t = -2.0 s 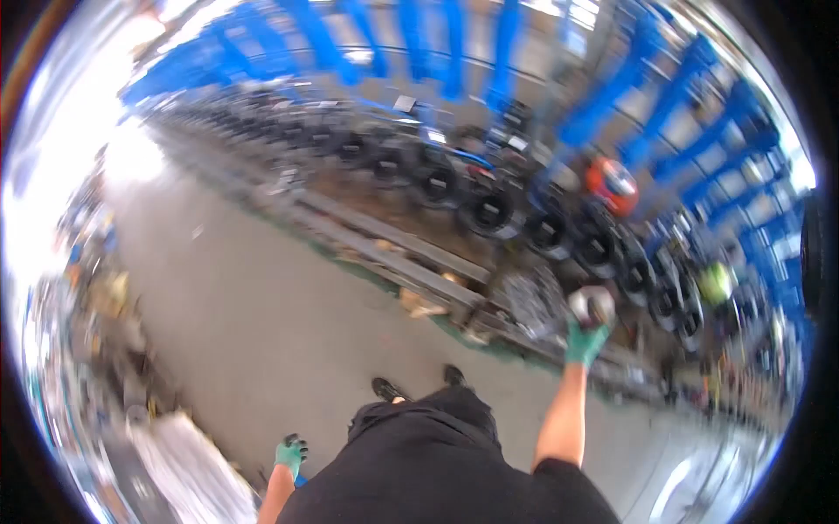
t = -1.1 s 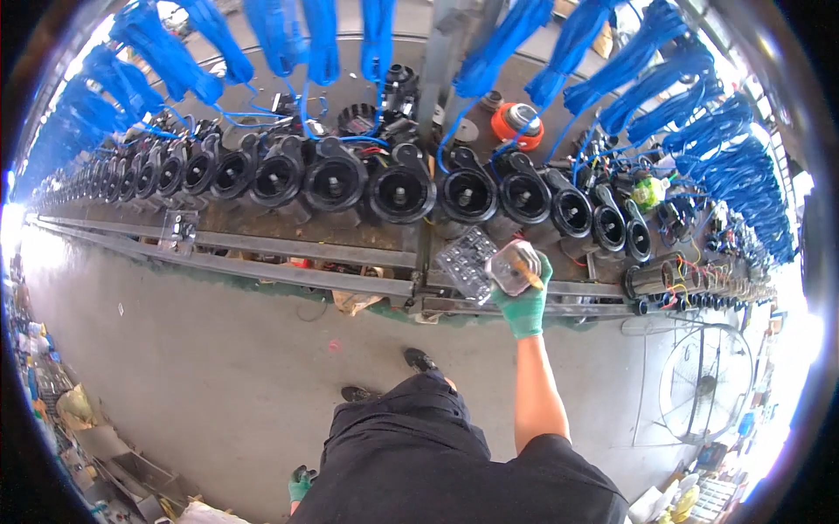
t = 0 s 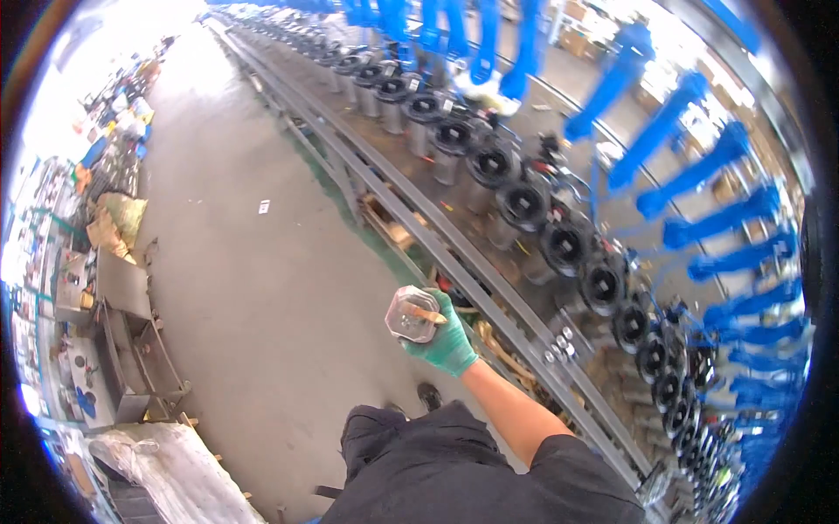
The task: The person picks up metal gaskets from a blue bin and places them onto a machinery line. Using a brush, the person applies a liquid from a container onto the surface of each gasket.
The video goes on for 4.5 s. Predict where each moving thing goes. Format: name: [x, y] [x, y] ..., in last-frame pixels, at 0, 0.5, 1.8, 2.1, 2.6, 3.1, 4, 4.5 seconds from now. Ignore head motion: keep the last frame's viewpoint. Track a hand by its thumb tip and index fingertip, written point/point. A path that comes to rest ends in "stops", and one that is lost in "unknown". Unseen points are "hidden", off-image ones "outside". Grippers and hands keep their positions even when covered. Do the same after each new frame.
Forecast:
pink plastic container with brush: [414, 314] [303, 157] [230, 59] [218, 52] [208, 42] [206, 38] [197, 33] [197, 31]
left hand: [333, 495]/[333, 490] [257, 368]/[260, 365] [165, 137]/[165, 137] [175, 145]/[176, 150] [180, 125]/[180, 128] [169, 101]/[169, 103] [194, 36]/[200, 33] [184, 52]/[182, 54]
right hand: [421, 314]/[419, 292] [299, 159]/[310, 148] [224, 66]/[234, 54] [214, 56]/[221, 49] [205, 47]/[212, 38] [203, 42]/[207, 34] [194, 34]/[199, 28] [196, 32]/[199, 29]

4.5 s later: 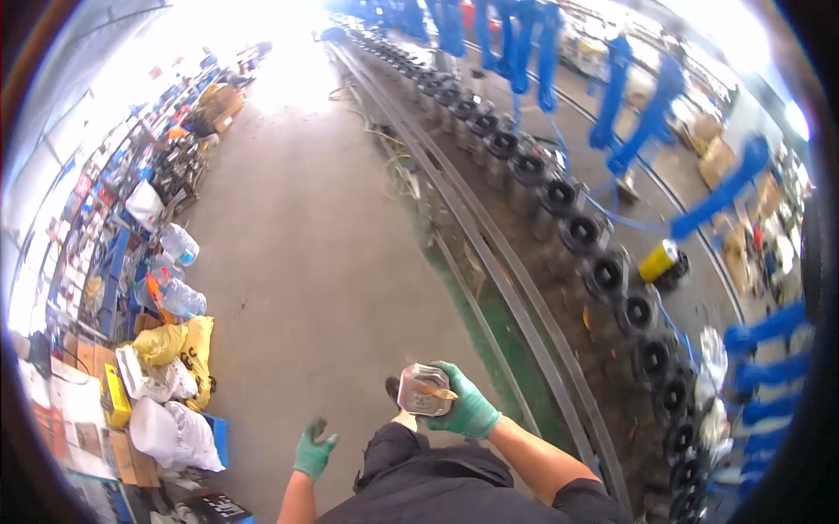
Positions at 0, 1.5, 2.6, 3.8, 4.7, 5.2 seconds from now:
pink plastic container with brush: [426, 389] [347, 75] [317, 47] [321, 38] [321, 29] [324, 31]
left hand: [337, 439]/[318, 417] [273, 70]/[273, 69] [277, 37]/[278, 39] [302, 48]/[306, 48] [318, 32]/[325, 29] [323, 34]/[328, 29]
right hand: [423, 420]/[433, 366] [342, 81]/[354, 69] [313, 51]/[320, 44] [316, 41]/[324, 35] [318, 30]/[326, 25] [343, 38]/[347, 38]

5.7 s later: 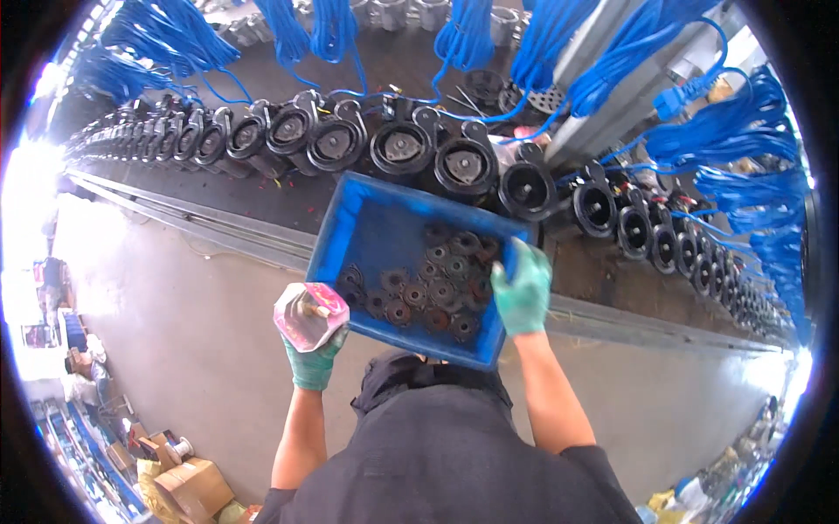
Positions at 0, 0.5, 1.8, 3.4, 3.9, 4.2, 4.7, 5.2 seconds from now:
pink plastic container with brush: [311, 316] [276, 290] [213, 272] [267, 277] [274, 279] [258, 269] [263, 271] [270, 265]
blue plastic bin: [419, 270] [385, 267] [294, 235] stops
left hand: [346, 320]/[308, 291] [305, 296]/[276, 275] [238, 271]/[205, 253] [292, 290]/[253, 257] [304, 289]/[264, 261] [286, 276]/[246, 255] [285, 279]/[245, 253] [301, 280]/[268, 242]
right hand: [501, 266]/[522, 237] [461, 292]/[472, 276] [500, 258]/[506, 258] [552, 269]/[554, 267] [553, 267]/[555, 257] [341, 235]/[335, 220] [334, 230]/[334, 219] [475, 277]/[485, 271]

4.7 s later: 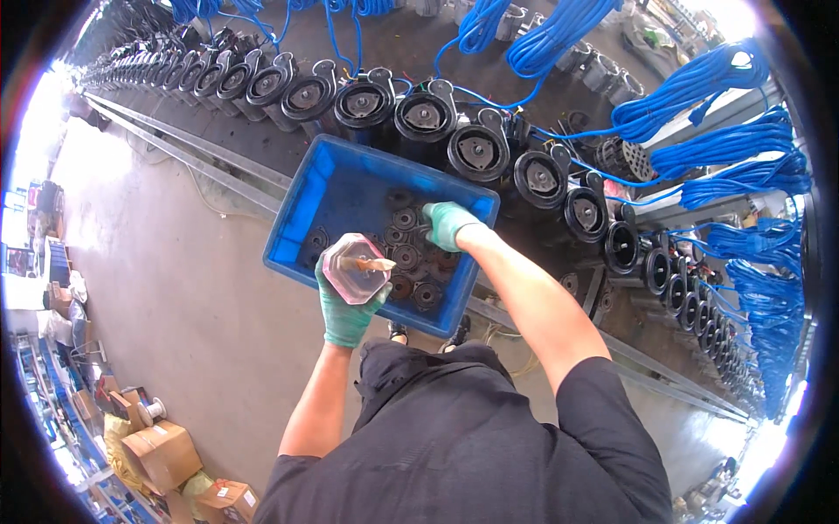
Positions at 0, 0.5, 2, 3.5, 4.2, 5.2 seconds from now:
pink plastic container with brush: [357, 269] [400, 272] [554, 264] stops
blue plastic bin: [381, 234] [381, 234] [379, 234] [652, 386] [657, 381] [672, 386]
metal gasket: hidden [555, 306] [628, 317] stops
left hand: [389, 284]/[345, 246] [419, 291]/[396, 244] [347, 319]/[344, 310] [618, 400]/[607, 385] [648, 388]/[653, 379] [646, 391]/[653, 376]
right hand: [431, 235]/[430, 222] [555, 306]/[560, 301] [434, 286]/[454, 265] [660, 412]/[659, 411] [672, 404]/[674, 400] [684, 402]/[684, 397]

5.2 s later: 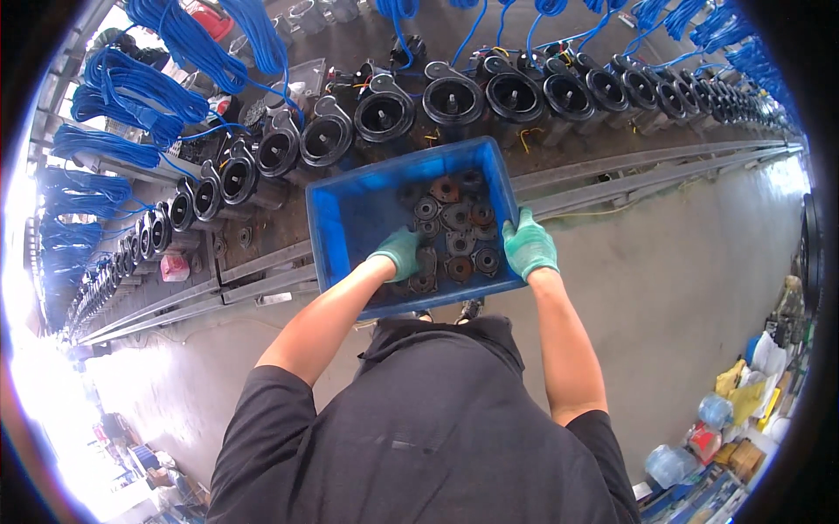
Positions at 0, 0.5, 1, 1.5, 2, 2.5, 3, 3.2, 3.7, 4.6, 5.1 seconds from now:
blue plastic bin: [417, 229] [417, 232] [418, 232] [439, 231] [446, 230] [446, 230] [493, 226] [514, 211] [506, 215] stops
metal gasket: hidden hidden hidden hidden hidden hidden [335, 204] [360, 200] [352, 201] stops
left hand: [416, 260]/[423, 232] [399, 257]/[401, 242] [413, 264]/[416, 236] [286, 229]/[296, 226] [293, 229]/[300, 244] [318, 212]/[318, 211] [341, 209]/[332, 194] [367, 213]/[373, 194] [506, 246]/[509, 222] [537, 254]/[536, 236] [550, 252]/[542, 233]
right hand: [510, 223]/[526, 210] [511, 224]/[528, 213] [514, 223]/[533, 212] [528, 223]/[546, 210] [531, 224]/[551, 211] [531, 223]/[550, 211] [573, 218]/[591, 211] [591, 215]/[602, 209] [595, 203]/[600, 196] stops

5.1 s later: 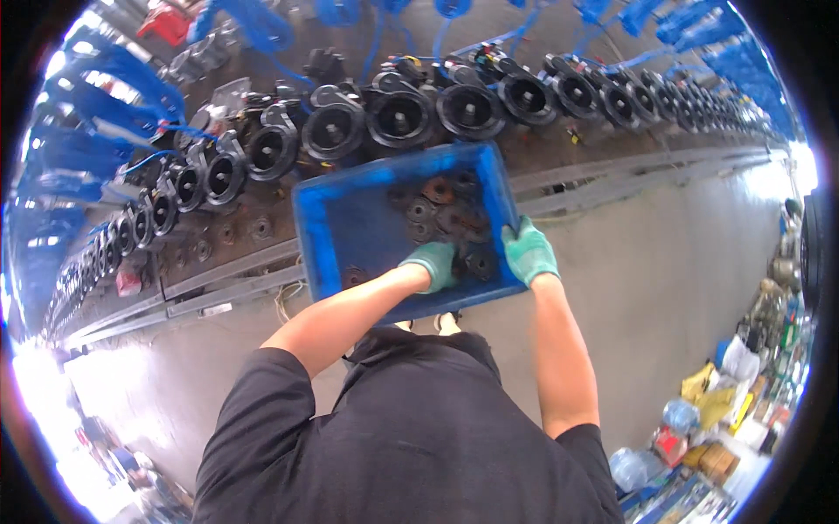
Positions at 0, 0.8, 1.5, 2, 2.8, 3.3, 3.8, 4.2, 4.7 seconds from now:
blue plastic bin: [409, 233] [480, 231] [490, 238] [568, 200] [575, 195] [576, 195] [574, 194] [566, 201] [570, 201]
metal gasket: hidden [293, 215] [310, 211] stops
metal gasket: hidden [312, 213] [354, 201] stops
small stack of metal gaskets: hidden hidden hidden hidden hidden hidden hidden [591, 177] [396, 196]
left hand: [458, 279]/[453, 257] [315, 213]/[304, 207] [345, 216]/[334, 200] [599, 205]/[592, 186] [589, 198]/[585, 184] [604, 206]/[608, 184] [600, 197]/[608, 189] [590, 185]/[583, 164] [399, 194]/[384, 192]
right hand: [508, 227]/[522, 220] [564, 229]/[571, 225] [583, 225]/[588, 219] [638, 208]/[639, 207] [636, 208]/[638, 207] [637, 207]/[638, 208] [636, 208]/[637, 207] [638, 207]/[637, 204] [642, 205]/[642, 201]

